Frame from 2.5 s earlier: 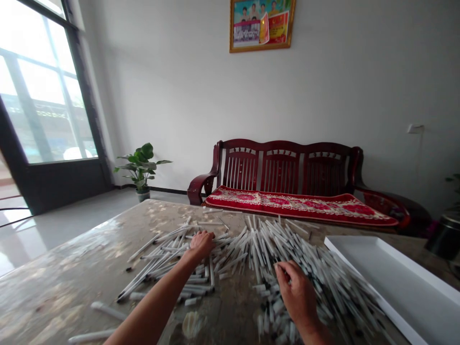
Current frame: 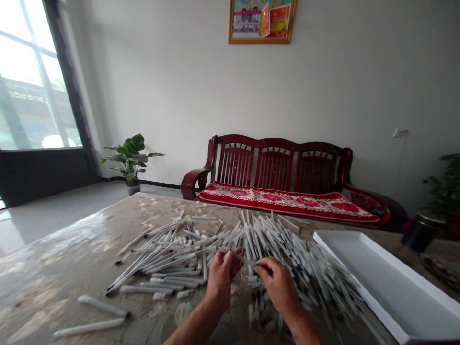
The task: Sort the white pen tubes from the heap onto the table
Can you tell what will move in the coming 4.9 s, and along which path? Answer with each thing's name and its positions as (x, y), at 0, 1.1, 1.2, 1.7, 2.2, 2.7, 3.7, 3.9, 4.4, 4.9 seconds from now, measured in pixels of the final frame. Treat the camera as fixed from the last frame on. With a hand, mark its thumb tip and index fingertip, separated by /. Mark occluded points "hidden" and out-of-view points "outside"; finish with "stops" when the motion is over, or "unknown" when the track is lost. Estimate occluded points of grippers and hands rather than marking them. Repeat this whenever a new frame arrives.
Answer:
white pen tube: (239, 257) (240, 258) (241, 257) (242, 258) (241, 258) (242, 258) (246, 265) (239, 258) hidden hidden
thin pen refill: hidden hidden hidden hidden hidden hidden (230, 250) (228, 242) (228, 235) hidden
left hand: (234, 249)/(230, 252) (235, 251)/(230, 254) (234, 251)/(230, 254) (235, 252)/(231, 255) (229, 252)/(227, 256) (232, 250)/(228, 255) (249, 267)/(251, 267) (244, 263)/(252, 262) (238, 255)/(244, 255) (186, 257)/(191, 253)

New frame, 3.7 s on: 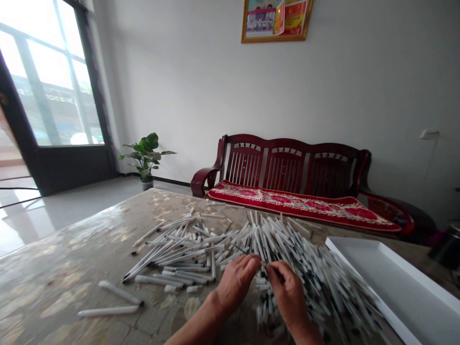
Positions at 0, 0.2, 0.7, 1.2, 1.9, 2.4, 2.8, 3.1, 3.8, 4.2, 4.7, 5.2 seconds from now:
white pen tube: (254, 265) (248, 258) hidden hidden hidden hidden hidden hidden hidden hidden hidden hidden
white pen tube: hidden hidden hidden hidden (258, 269) (256, 260) (245, 259) (248, 258) (251, 255) stops
thin pen refill: (239, 249) (237, 241) (237, 234) hidden hidden hidden hidden hidden hidden hidden hidden hidden
left hand: (258, 268)/(260, 268) (253, 264)/(261, 263) (246, 256)/(252, 256) (196, 253)/(201, 250) (255, 272)/(255, 278) (253, 261)/(255, 261) (239, 243)/(235, 243) (239, 246)/(235, 246) (241, 247)/(235, 250) stops
right hand: (269, 266)/(266, 272) (273, 263)/(270, 266) (270, 266)/(266, 270) (268, 267)/(263, 271) (267, 265)/(259, 275) (271, 264)/(270, 275) (267, 265)/(264, 278) (264, 268)/(264, 282) (270, 261)/(266, 269) stops

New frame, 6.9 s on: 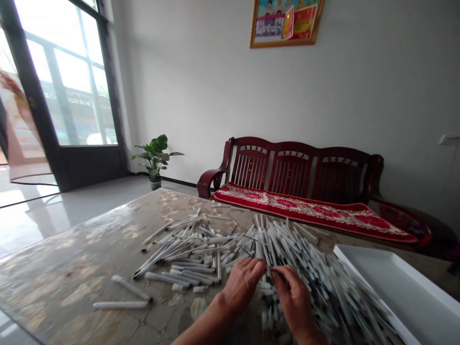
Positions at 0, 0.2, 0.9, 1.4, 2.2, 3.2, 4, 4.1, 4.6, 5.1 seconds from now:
right hand: (275, 273)/(272, 275) (282, 271)/(278, 270) (276, 273)/(272, 275) (276, 273)/(272, 275) (278, 272)/(272, 275) (261, 281)/(251, 271) (249, 263)/(241, 268) (252, 258)/(243, 258) (268, 267)/(257, 259) (276, 278)/(258, 273)

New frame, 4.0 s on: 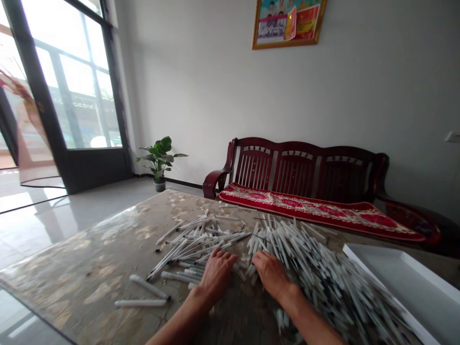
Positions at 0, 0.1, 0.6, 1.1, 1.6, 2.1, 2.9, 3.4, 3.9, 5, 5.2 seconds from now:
white pen tube: hidden hidden hidden hidden hidden hidden (252, 270) (258, 275) stops
left hand: (230, 269)/(240, 260) (235, 273)/(245, 263) (266, 313)/(262, 280) (271, 305)/(274, 279) (278, 312)/(279, 291) (219, 259)/(222, 252) (232, 260)/(243, 253) (238, 256)/(243, 257) (246, 244)/(249, 238) (241, 233)/(242, 234) (242, 234)/(241, 235)
right hand: (261, 262)/(252, 267) (263, 257)/(255, 257) (280, 266)/(268, 258) (289, 276)/(270, 271) (278, 264)/(263, 253) (283, 278)/(271, 271) (275, 283)/(266, 277) (277, 285)/(266, 280) (280, 284)/(268, 277) (281, 286)/(267, 282) (282, 286)/(267, 281)

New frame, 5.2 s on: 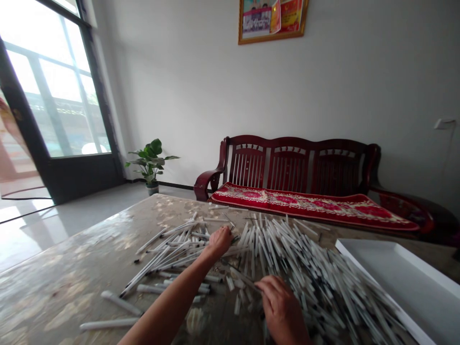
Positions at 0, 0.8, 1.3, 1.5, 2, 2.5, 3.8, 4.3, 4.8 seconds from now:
white pen tube: hidden hidden hidden hidden hidden (216, 264) (243, 254) stops
left hand: (231, 236)/(230, 237) (231, 247)/(229, 238) (239, 283)/(245, 270) (209, 288)/(216, 282) (183, 305)/(190, 299) (206, 283)/(210, 280) (231, 248)/(233, 251) (235, 245)/(235, 249) (236, 246)/(238, 248)
right hand: (270, 291)/(254, 287) (270, 285)/(257, 283) (272, 283)/(262, 278) (271, 280)/(261, 276) (230, 283)/(220, 282) (236, 267)/(233, 265) (253, 256)/(252, 262) (255, 256)/(255, 256) (259, 253)/(256, 260)

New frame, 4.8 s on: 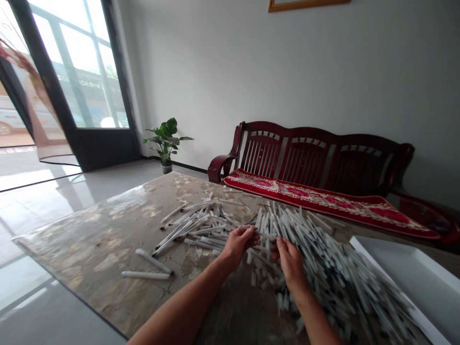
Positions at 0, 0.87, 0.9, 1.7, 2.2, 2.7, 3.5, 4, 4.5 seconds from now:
white pen tube: (262, 236) (244, 228) (244, 228) (241, 221) (260, 237) (261, 239) (265, 236) hidden hidden
white pen tube: hidden hidden hidden hidden hidden hidden hidden (251, 240) (260, 247)
left hand: (255, 227)/(255, 230) (249, 223)/(248, 229) (249, 224)/(249, 230) (244, 222)/(244, 218) (248, 242)/(260, 232) (241, 240)/(251, 234) (226, 245)/(229, 241) (241, 249)/(242, 247) (260, 253)/(260, 252)
right hand: (277, 237)/(271, 243) (276, 246)/(273, 245) (276, 245)/(273, 244) (290, 238)/(287, 242) (272, 250)/(269, 247) (275, 249)/(272, 248) (283, 242)/(280, 236) (270, 248)/(263, 247) (268, 242)/(268, 259)

